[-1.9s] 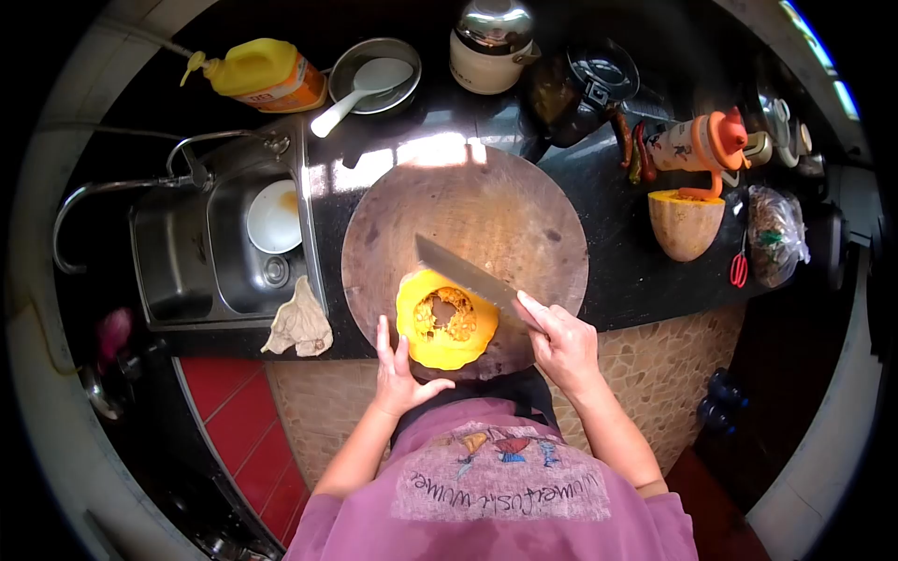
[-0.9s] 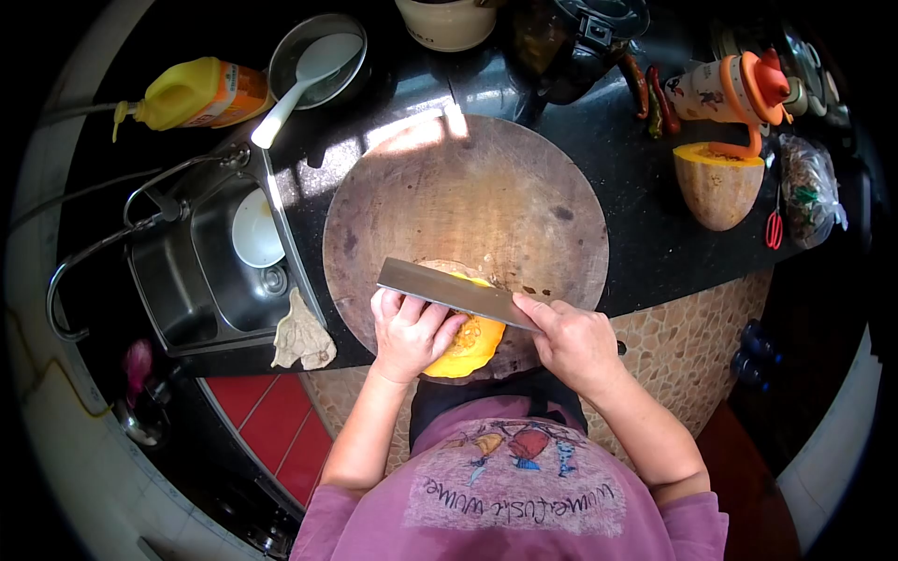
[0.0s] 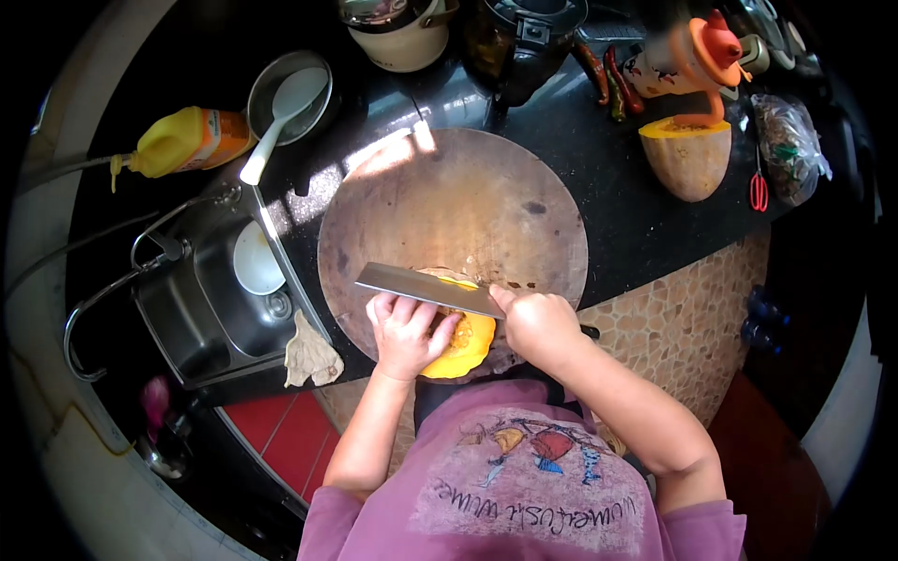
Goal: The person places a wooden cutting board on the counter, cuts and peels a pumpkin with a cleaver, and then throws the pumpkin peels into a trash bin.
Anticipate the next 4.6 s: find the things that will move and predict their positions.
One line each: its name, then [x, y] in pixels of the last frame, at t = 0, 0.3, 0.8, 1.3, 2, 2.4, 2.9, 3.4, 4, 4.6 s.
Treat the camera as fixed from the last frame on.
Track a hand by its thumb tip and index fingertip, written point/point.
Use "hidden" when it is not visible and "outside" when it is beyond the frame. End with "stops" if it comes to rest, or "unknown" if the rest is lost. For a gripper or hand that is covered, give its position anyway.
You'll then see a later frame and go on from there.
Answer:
steel cleaver: [438, 290] [445, 293] [430, 272] [484, 254] [425, 303] [422, 297] [422, 297] [413, 287] [419, 270] [451, 330]
left hand: [453, 319]/[439, 299] [458, 326]/[445, 302] [461, 325]/[454, 298] [457, 332]/[453, 302] [457, 324]/[441, 301] [458, 326]/[440, 301] [456, 329]/[437, 306] [457, 326]/[438, 299] [420, 343]/[381, 322] [459, 345]/[453, 325]
right hand: [515, 317]/[498, 293] [510, 314]/[508, 305] [496, 304]/[493, 298] [540, 299]/[535, 274] [506, 305]/[488, 288] [499, 303]/[494, 295] [500, 309]/[483, 288] [482, 301]/[479, 289] [485, 288]/[472, 272] [523, 344]/[500, 308]

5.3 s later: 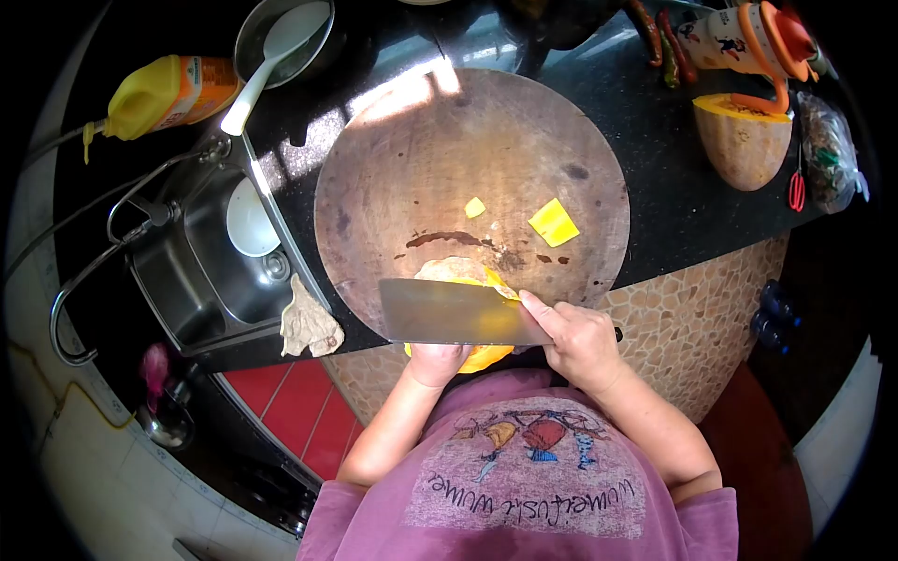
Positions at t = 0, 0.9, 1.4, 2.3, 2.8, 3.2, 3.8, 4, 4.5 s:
steel cleaver: [467, 313] [462, 289] [456, 289] [440, 312] [427, 306] [448, 292] [429, 295] [415, 284] [459, 222]
left hand: [479, 312]/[484, 297] [469, 314]/[476, 302] [471, 314]/[479, 303] [463, 318]/[463, 298] [461, 309]/[463, 293] [461, 309]/[460, 294] [461, 310]/[460, 292] [461, 308]/[459, 296] [444, 327]/[422, 304]
right hand: [550, 336]/[526, 294] [537, 323]/[523, 288] [533, 321]/[522, 290] [537, 325]/[504, 277] [510, 308]/[489, 274] [537, 307]/[513, 274] [519, 311]/[495, 272] [505, 296]/[486, 267] [524, 271]/[516, 257]

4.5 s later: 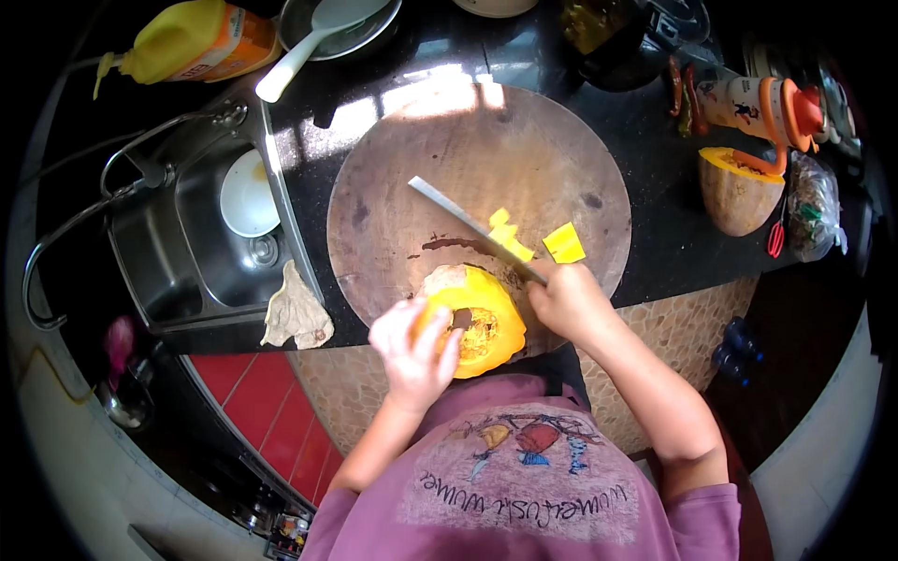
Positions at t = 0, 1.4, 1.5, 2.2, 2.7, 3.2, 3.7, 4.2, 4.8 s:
steel cleaver: [480, 231] [447, 310] [446, 308] [431, 284] [435, 279] [470, 234] [450, 288] [446, 313] [448, 313]
thick pumpkin ring: [467, 321] [433, 314] [434, 314] [435, 317] [437, 314] [439, 314] [435, 313] [427, 312] [415, 310]
left hand: [454, 331]/[442, 306] [455, 323]/[463, 308] [456, 319]/[463, 305] [455, 316]/[464, 304] [459, 315]/[465, 302] [466, 316]/[471, 306] [456, 324]/[461, 315] [453, 314]/[452, 294] [450, 311]/[443, 284]
right hand: [537, 286]/[528, 272] [517, 350]/[503, 309] [516, 347]/[502, 306] [500, 325]/[493, 290] [505, 329]/[501, 294] [510, 301]/[509, 299] [520, 336]/[514, 303] [537, 327]/[515, 288] [540, 324]/[511, 280]

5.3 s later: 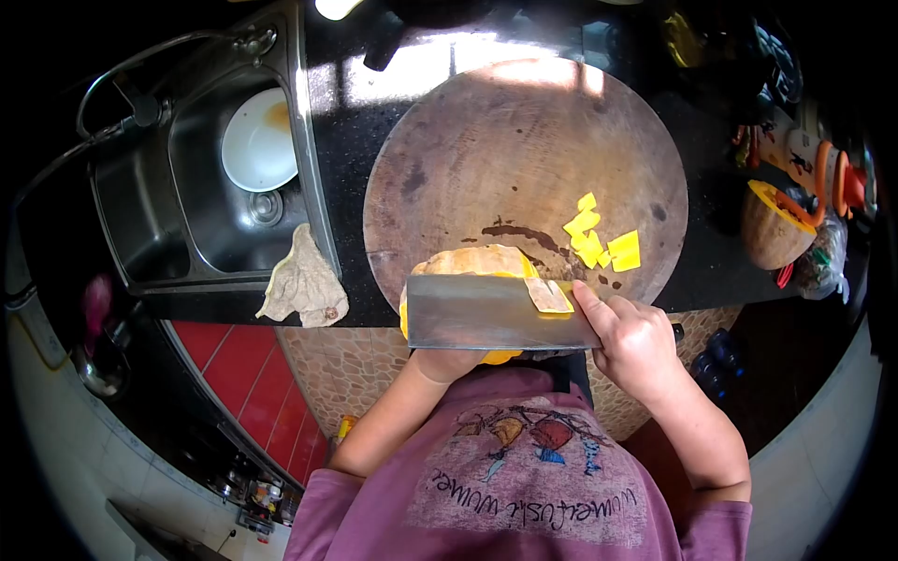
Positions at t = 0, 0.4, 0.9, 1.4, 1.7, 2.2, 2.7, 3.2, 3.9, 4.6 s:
steel cleaver: [505, 313] [488, 315] [469, 294] [456, 262] [569, 180] [527, 299] [504, 309] [487, 300] [495, 290] [487, 277]
thick pumpkin ring: [470, 306] [473, 306] [472, 309] [472, 311] [479, 310] [494, 299] [488, 299] [487, 300] [488, 299] [503, 308]
left hand: [512, 316]/[511, 279] [509, 315]/[509, 279] [507, 307]/[509, 283] [505, 309]/[507, 292] [450, 326]/[411, 282] [452, 295]/[454, 236] [517, 319]/[530, 299] [518, 310]/[533, 292] [518, 306]/[536, 294] [502, 351]/[508, 339]
right hand: [601, 332]/[583, 287] [584, 313]/[566, 271] [574, 310]/[560, 268] [545, 285]/[538, 255] [588, 266]/[585, 270] [604, 334]/[600, 289] [588, 341]/[581, 294] [572, 325]/[562, 287] [578, 333]/[570, 289] [570, 307]/[564, 276]

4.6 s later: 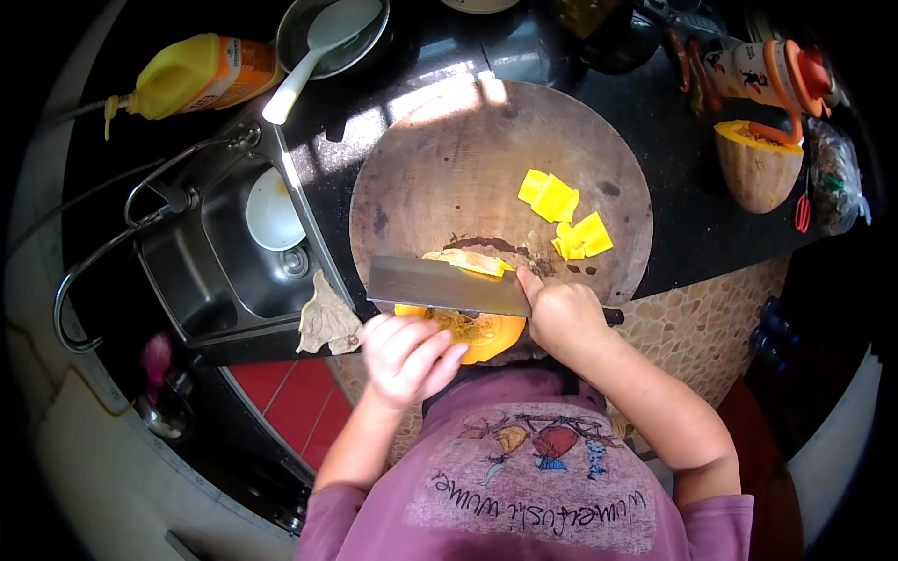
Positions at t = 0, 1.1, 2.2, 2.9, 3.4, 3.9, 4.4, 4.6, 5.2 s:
steel cleaver: [453, 286] [455, 268] [439, 272] [482, 184] [489, 239] [473, 306] [480, 305] [478, 301] [480, 295]
thick pumpkin ring: [460, 309] [458, 309] [455, 305] [456, 307] [462, 305] [478, 307] stops
left hand: [459, 344]/[448, 331] [407, 263]/[414, 252] [488, 321]/[483, 297] [490, 323]/[488, 293] [426, 307]/[397, 275] [466, 317]/[463, 287] [494, 313]/[498, 292] stops
right hand: [535, 300]/[527, 273] [528, 293]/[530, 273] [526, 302]/[518, 283] [514, 263]/[513, 244] [544, 276]/[541, 261] [550, 329]/[542, 296] [554, 329]/[544, 296] [551, 326]/[543, 294] [558, 321]/[546, 295]

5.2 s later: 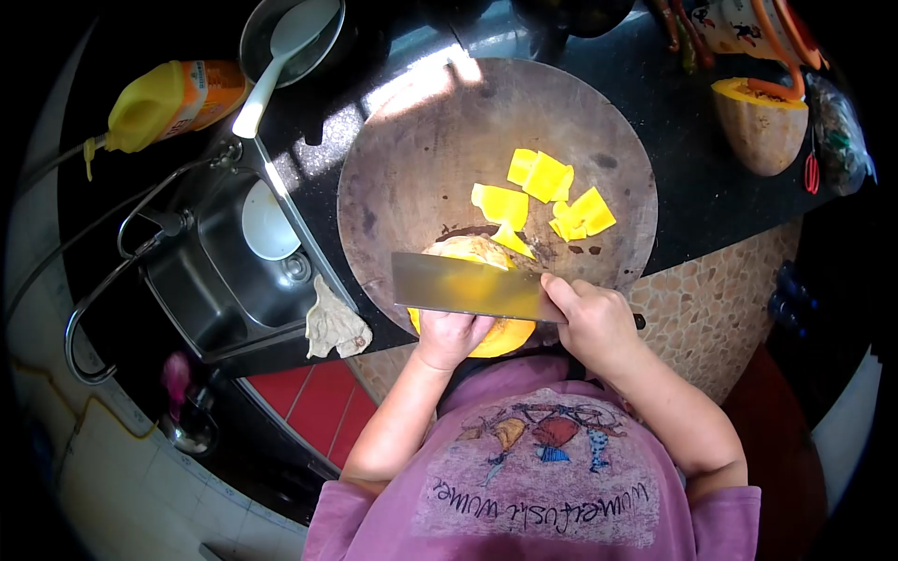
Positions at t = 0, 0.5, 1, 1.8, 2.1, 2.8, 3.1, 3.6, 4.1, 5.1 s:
steel cleaver: [477, 288] [483, 289] [501, 283] [492, 190] [495, 221] [464, 296] [471, 292] [569, 238] [571, 240] [479, 292]
left hand: [493, 301]/[493, 280] [495, 303]/[494, 282] [493, 302]/[490, 280] [501, 301]/[499, 285] [449, 301]/[408, 271] [445, 297]/[429, 266] [479, 306]/[477, 288] [457, 122]/[458, 81] [430, 143]/[429, 115] [472, 293]/[478, 277]
right hand: [562, 308]/[547, 281] [563, 313]/[550, 283] [570, 314]/[567, 300] [534, 263]/[526, 239] [556, 272]/[548, 244] [550, 315]/[526, 277] [556, 318]/[531, 277] [592, 297]/[591, 280] [595, 302]/[593, 276] [566, 321]/[544, 281]

